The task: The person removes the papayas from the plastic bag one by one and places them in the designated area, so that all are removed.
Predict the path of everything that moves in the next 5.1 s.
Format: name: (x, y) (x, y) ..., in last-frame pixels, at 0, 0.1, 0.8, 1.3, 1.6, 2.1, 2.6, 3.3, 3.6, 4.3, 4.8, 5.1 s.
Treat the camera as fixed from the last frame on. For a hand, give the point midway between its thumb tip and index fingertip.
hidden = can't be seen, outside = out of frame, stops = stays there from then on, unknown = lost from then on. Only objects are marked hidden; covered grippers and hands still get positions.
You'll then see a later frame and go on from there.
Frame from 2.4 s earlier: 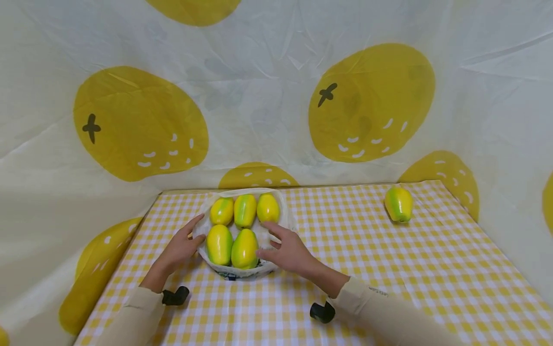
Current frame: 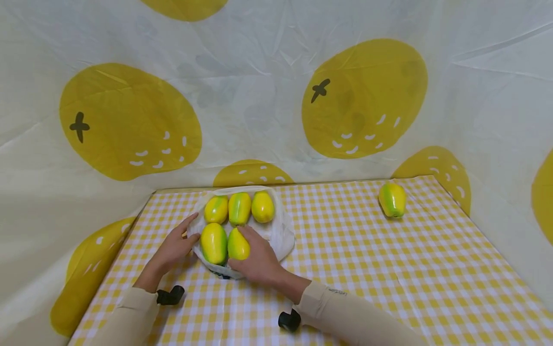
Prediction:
yellow-green papaya: (240, 246) (241, 245) (251, 237) (259, 231) (264, 227) (275, 222) (285, 216) (303, 207) (309, 204) (320, 201) (330, 196) (335, 195)
right hand: (238, 244) (240, 242) (250, 234) (257, 229) (263, 226) (273, 220) (283, 213) (303, 205) (309, 203) (320, 199) (330, 194) (335, 193)

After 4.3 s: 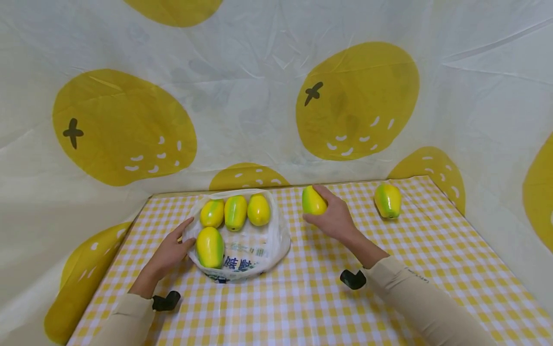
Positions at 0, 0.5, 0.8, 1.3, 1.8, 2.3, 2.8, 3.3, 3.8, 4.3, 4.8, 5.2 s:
yellow-green papaya: (314, 203) (325, 198) (329, 197) (338, 196) (343, 195) (349, 194) (353, 194) (355, 193) (357, 195) stops
right hand: (315, 201) (325, 196) (330, 195) (338, 193) (344, 193) (350, 192) (354, 191) (356, 192) stops

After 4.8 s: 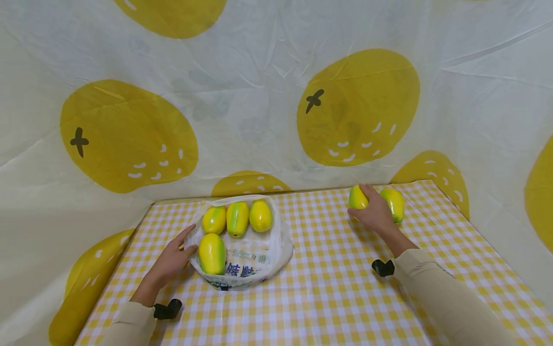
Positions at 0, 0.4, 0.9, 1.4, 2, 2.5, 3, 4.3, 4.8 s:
right hand: (362, 198) (362, 198) (363, 198) (363, 200) (363, 201) (362, 201) (361, 201) (336, 202) (323, 208)

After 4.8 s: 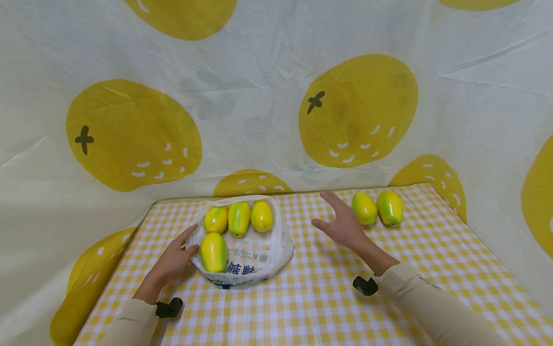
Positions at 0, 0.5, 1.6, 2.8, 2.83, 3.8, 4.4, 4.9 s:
right hand: (323, 207) (312, 214) (293, 222) (267, 232) (266, 232) (249, 239) (237, 244) (225, 246)

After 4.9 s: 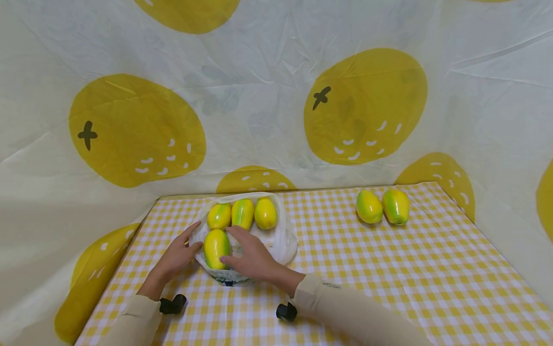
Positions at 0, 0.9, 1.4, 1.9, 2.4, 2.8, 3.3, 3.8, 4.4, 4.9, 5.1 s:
yellow-green papaya: (217, 249) (215, 248) (215, 249) (215, 249) (216, 249) (219, 246) (224, 242) (232, 235) (244, 224) (258, 215) (265, 212)
right hand: (228, 243) (214, 245) (214, 247) (210, 246) (213, 246) (217, 242) (222, 238) (230, 230) (243, 219) (258, 209) (263, 206)

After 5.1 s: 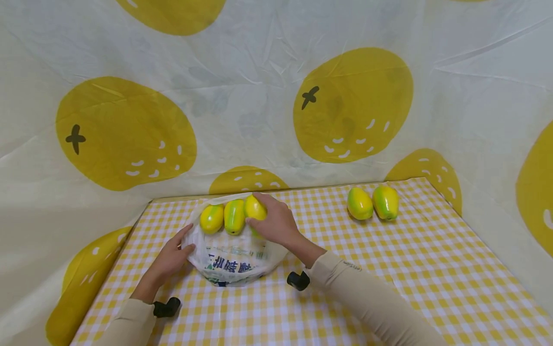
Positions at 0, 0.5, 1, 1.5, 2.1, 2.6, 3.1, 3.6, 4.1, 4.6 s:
yellow-green papaya: (257, 212) (267, 206) (279, 202) (292, 198) (303, 196) (312, 195) (316, 195) (320, 196) stops
right hand: (255, 206) (266, 200) (278, 195) (292, 190) (305, 187) (313, 187) (318, 187) (322, 187) stops

